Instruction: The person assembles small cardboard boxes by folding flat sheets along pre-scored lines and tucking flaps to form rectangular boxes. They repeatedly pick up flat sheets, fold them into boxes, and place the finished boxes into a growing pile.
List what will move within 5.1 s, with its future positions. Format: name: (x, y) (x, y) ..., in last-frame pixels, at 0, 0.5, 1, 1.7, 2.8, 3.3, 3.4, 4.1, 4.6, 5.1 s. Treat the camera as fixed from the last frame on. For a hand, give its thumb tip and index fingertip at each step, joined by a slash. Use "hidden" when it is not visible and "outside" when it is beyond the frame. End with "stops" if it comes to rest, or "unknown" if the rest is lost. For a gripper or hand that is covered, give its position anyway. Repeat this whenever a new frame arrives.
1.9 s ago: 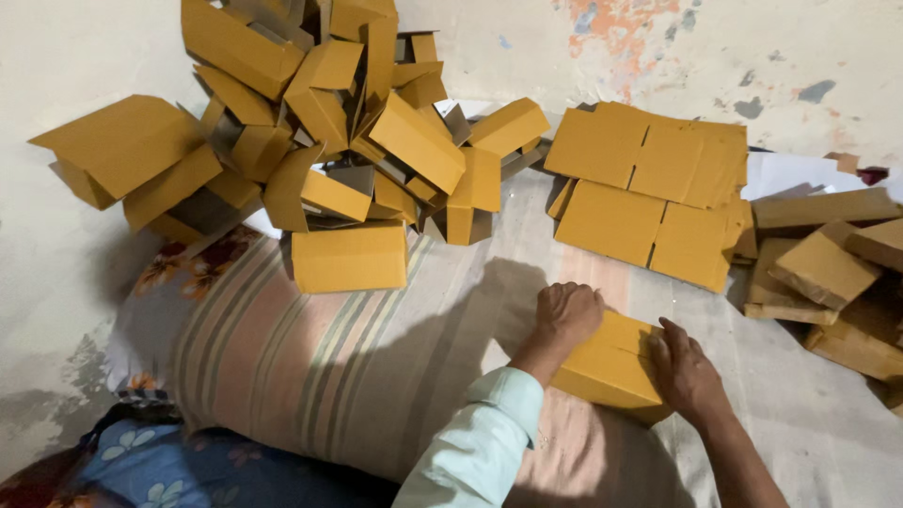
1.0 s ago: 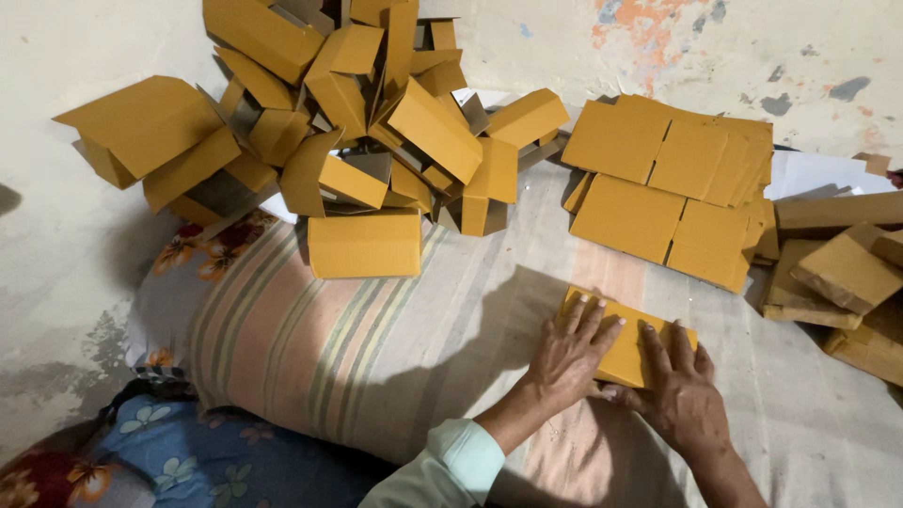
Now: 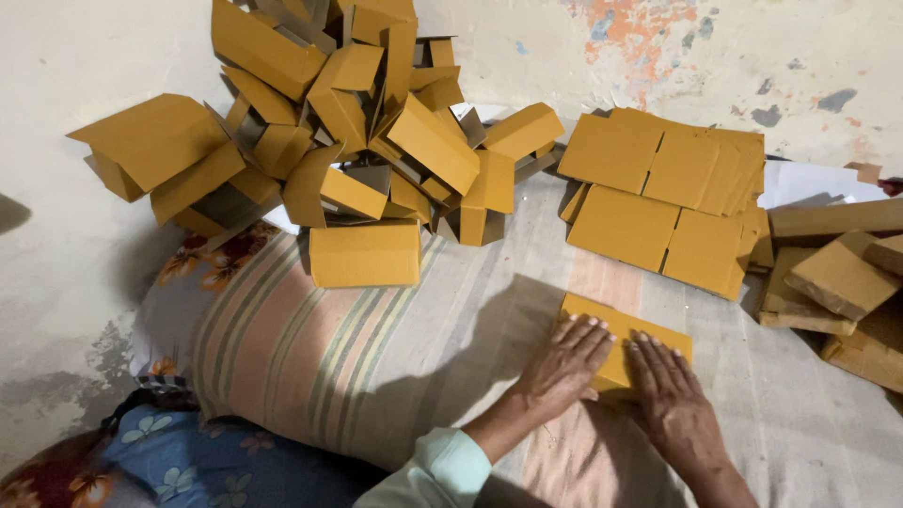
small yellow-brown cardboard box: (621, 349) (621, 348) (619, 356) (619, 363) (624, 367) stops
left hand: (590, 394)/(607, 331) (592, 392)/(602, 333) (614, 368)/(601, 337) (610, 306)/(606, 316) (616, 302)/(611, 318) (615, 310)/(609, 324) (618, 313)/(606, 329) (620, 310)/(609, 324) (631, 300)/(606, 322) (634, 308)/(616, 323)
right hand: (615, 403)/(633, 343) (625, 388)/(630, 342) (611, 330)/(608, 308) (646, 316)/(654, 337) (648, 319)/(657, 342) (626, 328)/(639, 329) (624, 332)/(638, 329) (631, 331)/(642, 331) (629, 324)/(637, 326) (628, 336)/(638, 322)

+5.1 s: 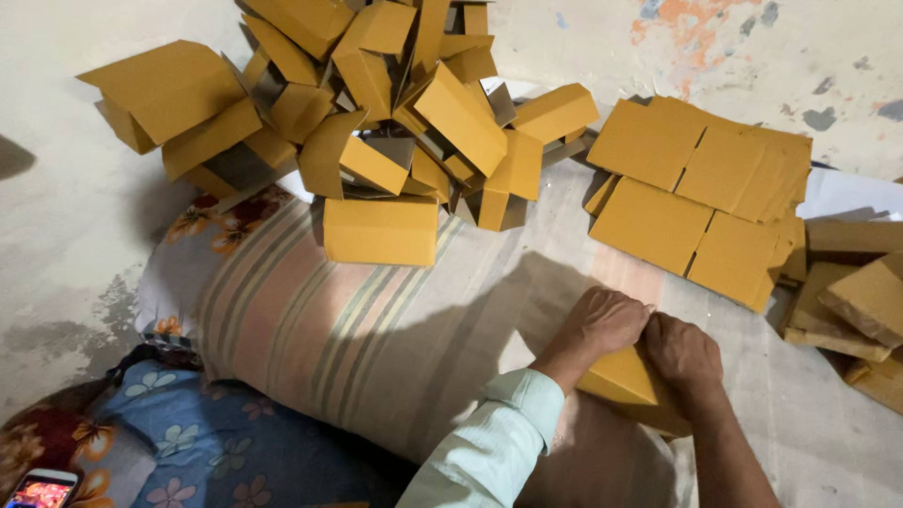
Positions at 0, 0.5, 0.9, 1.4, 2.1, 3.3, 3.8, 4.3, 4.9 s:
small yellow-brown cardboard box: (635, 370) (635, 369) (640, 364) (635, 363) (640, 365) (638, 352) (644, 354) stops
left hand: (651, 310)/(630, 324) (645, 307)/(626, 324) (644, 307)/(620, 326) (673, 297)/(638, 330) (643, 338)/(648, 306) (608, 368)/(630, 324) (591, 385)/(602, 323) (593, 373)/(603, 326) (646, 328)/(634, 296)
right hand: (641, 337)/(653, 324) (650, 317)/(656, 332) (670, 332)/(678, 337) (654, 326)/(667, 329) (652, 339)/(672, 313) (605, 396)/(650, 335) (647, 410)/(690, 360) (657, 411)/(680, 361) (661, 396)/(682, 361)

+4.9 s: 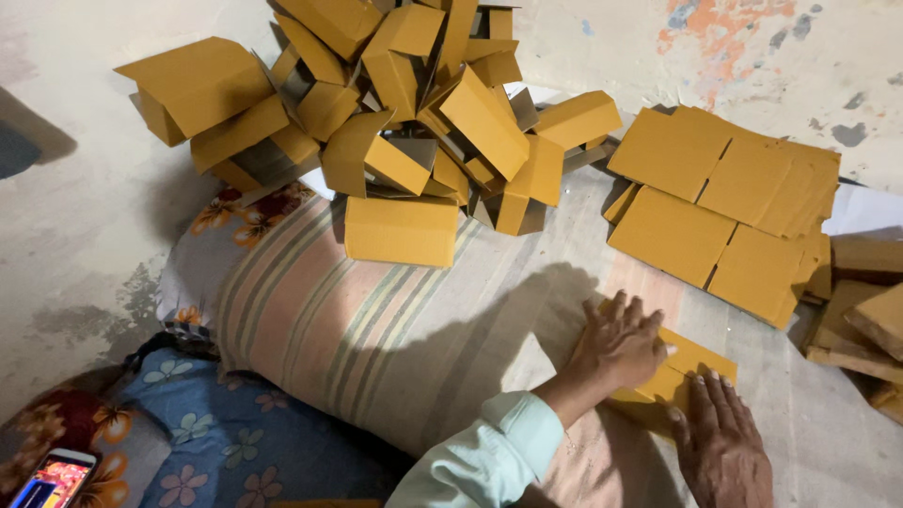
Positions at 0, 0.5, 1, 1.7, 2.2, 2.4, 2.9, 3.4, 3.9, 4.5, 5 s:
small yellow-brown cardboard box: (660, 371) (661, 383) (662, 382) (656, 371) (656, 363) (656, 366) (655, 362) (655, 372) (646, 376) (638, 367) (670, 333)
left hand: (663, 339)/(651, 306) (639, 341)/(636, 324) (663, 317)/(643, 323) (661, 379)/(656, 318) (618, 415)/(657, 340) (607, 403)/(652, 341) (651, 379)/(638, 328) (658, 337)/(646, 303) (651, 324)/(644, 312) (631, 324)/(581, 293) (623, 347)/(607, 261)
right hand: (677, 410)/(700, 375) (655, 321)/(651, 307) (689, 344)/(678, 320) (649, 409)/(698, 349) (632, 419)/(687, 342) (656, 432)/(686, 349) (665, 405)/(690, 353) (671, 395)/(702, 363) (662, 336)/(681, 341) (684, 349)/(732, 352) (736, 366)/(762, 334)

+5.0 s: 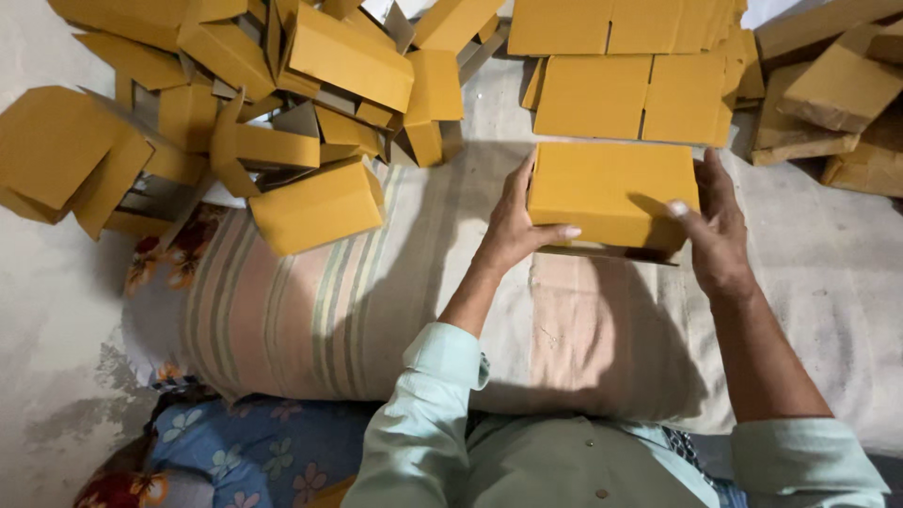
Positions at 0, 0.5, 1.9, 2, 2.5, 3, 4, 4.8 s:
small yellow-brown cardboard box: (614, 198) (600, 275) (592, 264) (593, 263) (593, 271) (596, 272) (594, 268) (603, 269)
left hand: (576, 230)/(532, 152) (521, 264)/(520, 224) (545, 259)/(517, 220) (550, 258)/(517, 211) (568, 275)/(546, 233) (542, 258)/(525, 225) (580, 222)/(567, 234) (602, 272)/(596, 228)
right hand: (681, 203)/(702, 161) (703, 280)/(686, 247) (635, 262)/(671, 219) (634, 263)/(673, 212) (598, 284)/(621, 237) (530, 283)/(535, 228) (603, 234)/(621, 230) (602, 311)/(623, 233)

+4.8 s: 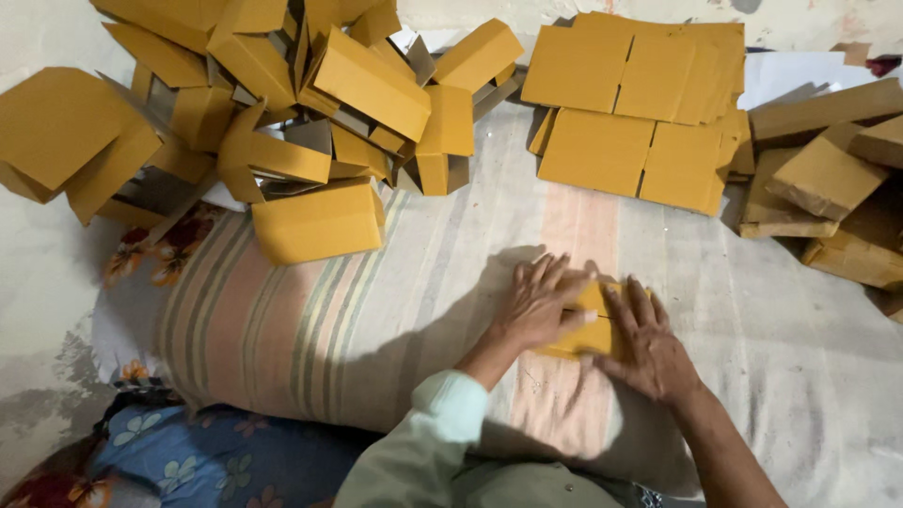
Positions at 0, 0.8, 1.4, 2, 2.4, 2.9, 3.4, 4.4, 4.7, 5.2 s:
small yellow-brown cardboard box: (590, 317) (583, 309) (585, 307) (583, 306) (581, 312) (588, 314) (588, 304) (589, 297) (592, 298) (586, 314)
left hand: (589, 320)/(587, 276) (553, 341)/(567, 291) (570, 360)/(565, 283) (571, 293)/(564, 265) (572, 268)/(563, 269) (558, 285)/(557, 262) (568, 356)/(579, 289) (574, 308)/(559, 282) (579, 314)/(549, 280) (600, 269)/(588, 264)
right hand: (585, 359)/(613, 285) (583, 352)/(601, 298) (584, 356)/(604, 294) (580, 307)/(590, 274) (576, 280)/(583, 265) (623, 288)/(630, 277) (565, 355)/(588, 285) (569, 273)/(597, 239) (569, 267)/(583, 237) (608, 280)/(626, 283)

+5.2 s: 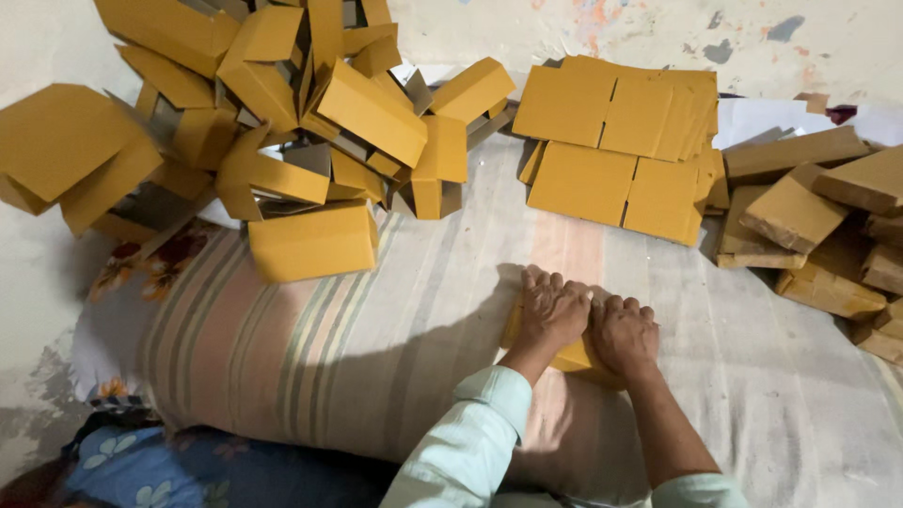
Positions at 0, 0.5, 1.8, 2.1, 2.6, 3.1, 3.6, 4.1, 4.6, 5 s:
left hand: (587, 295)/(575, 290) (569, 294)/(544, 283) (550, 289)/(536, 291) (542, 282)/(532, 283) (581, 293)/(571, 292) (561, 289)/(553, 294) (607, 309)/(605, 310) (580, 296)/(572, 294) (558, 291)/(550, 293) (553, 284)/(544, 281)
right hand: (595, 306)/(612, 309) (588, 297)/(610, 299) (600, 306)/(615, 306) (546, 279)/(557, 295) (603, 302)/(614, 310) (616, 302)/(624, 308) (619, 305)/(628, 306) (599, 304)/(607, 305) (572, 298)/(582, 301) (552, 282)/(553, 281)

